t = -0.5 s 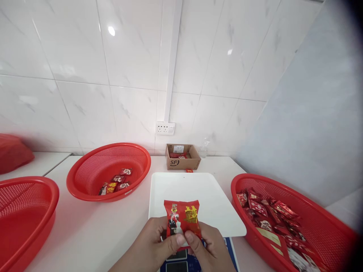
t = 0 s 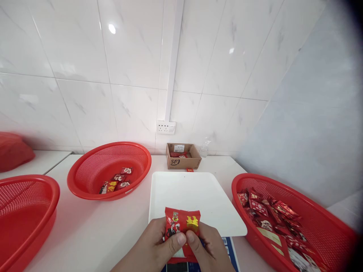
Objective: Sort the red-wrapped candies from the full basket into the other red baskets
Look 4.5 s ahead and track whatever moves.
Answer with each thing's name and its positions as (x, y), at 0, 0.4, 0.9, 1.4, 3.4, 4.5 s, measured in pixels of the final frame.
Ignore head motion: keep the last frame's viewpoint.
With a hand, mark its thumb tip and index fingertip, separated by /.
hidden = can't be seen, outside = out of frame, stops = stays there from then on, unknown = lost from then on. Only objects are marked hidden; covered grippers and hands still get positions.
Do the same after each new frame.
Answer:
large red candy packet with yellow lettering: (183, 230) (183, 224) (174, 214) (181, 197) (179, 188) (179, 188)
left hand: (188, 233)/(197, 225) (188, 234)/(192, 216) (177, 214)/(177, 197) (165, 205)/(149, 179) unknown
right hand: (185, 228)/(176, 236) (184, 223)/(176, 228) (176, 242)/(175, 205) (185, 209)/(189, 184) (278, 193)/(275, 189) (193, 198)/(183, 187)

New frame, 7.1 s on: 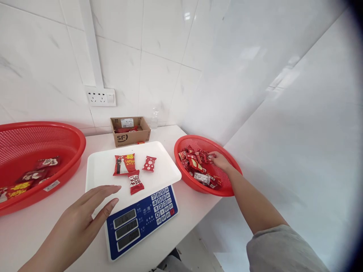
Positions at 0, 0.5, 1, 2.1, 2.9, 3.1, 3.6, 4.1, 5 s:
shiny dark red candy: hidden hidden (205, 155) (149, 167) (126, 179) (128, 177) (128, 176) (129, 170) (151, 202)
left hand: (113, 203)/(116, 191) (114, 204)/(117, 192) (114, 203)/(120, 191) (106, 203)/(117, 189) (107, 204)/(120, 188) (108, 205)/(121, 190) (107, 205)/(120, 190) (108, 204)/(121, 189) (125, 216)/(128, 211)

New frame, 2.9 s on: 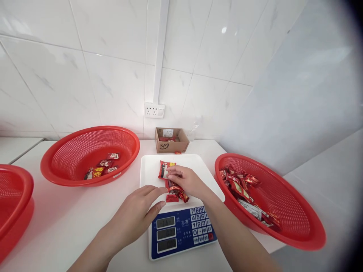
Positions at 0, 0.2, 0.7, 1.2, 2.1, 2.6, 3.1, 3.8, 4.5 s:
small red and gold candy: (183, 196) (183, 196) (183, 196) (183, 196) (183, 196) (183, 196) (183, 196) (188, 203) (184, 200)
shiny dark red candy: (172, 184) (175, 182) (173, 181) (174, 175) (200, 213) (231, 202) hidden hidden hidden
left hand: (162, 200)/(171, 190) (162, 202)/(172, 192) (162, 202)/(171, 192) (163, 202)/(171, 191) (178, 218)/(178, 214) (185, 216)/(185, 219) (171, 196)/(176, 194) (187, 195)/(181, 210) (183, 194)/(182, 201)
right hand: (170, 174)/(166, 170) (172, 174)/(168, 170) (171, 175)/(165, 169) (171, 169)/(165, 164) (196, 195)/(190, 190) (235, 196)/(229, 189) (192, 199)/(185, 195) (196, 195)/(193, 200) (192, 196)/(189, 200)

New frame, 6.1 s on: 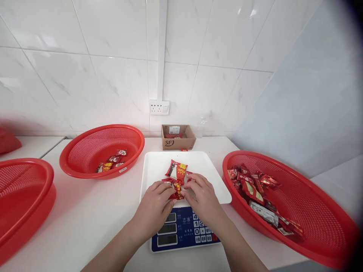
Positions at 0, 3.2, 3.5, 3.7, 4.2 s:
red plastic basket: (20, 200) hidden (74, 186) stops
right hand: (183, 190)/(182, 188) (243, 196)/(240, 192) (242, 195)/(239, 192) (241, 193)/(236, 189) (240, 189)/(237, 188)

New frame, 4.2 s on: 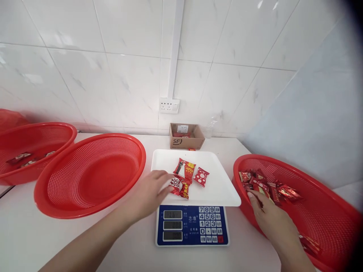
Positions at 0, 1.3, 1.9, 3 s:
red and white candy with dark lettering: (175, 184) (94, 198) stops
small red and gold candy: (185, 189) (189, 191) (135, 167) hidden
left hand: (169, 184)/(172, 175) (192, 195)/(191, 190) (138, 167)/(139, 169) unknown

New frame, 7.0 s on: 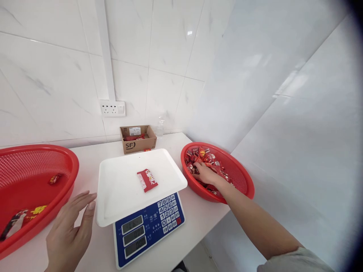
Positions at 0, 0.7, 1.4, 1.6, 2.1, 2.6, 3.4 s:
long red and white candy packet: (147, 180) (147, 180) (147, 180) (147, 180) (147, 180) (146, 182) (143, 190)
red candy with round white emblem: hidden (176, 168) (125, 191) stops
dark red candy with white label: hidden (180, 153) (162, 164) (161, 159) (151, 159) (145, 168) (145, 168)
right hand: (191, 174)/(192, 167) (176, 159)/(174, 157) (160, 166)/(160, 167) (160, 163)/(160, 164) (158, 158)/(154, 159) (149, 175)/(145, 172) (143, 190)/(141, 182)

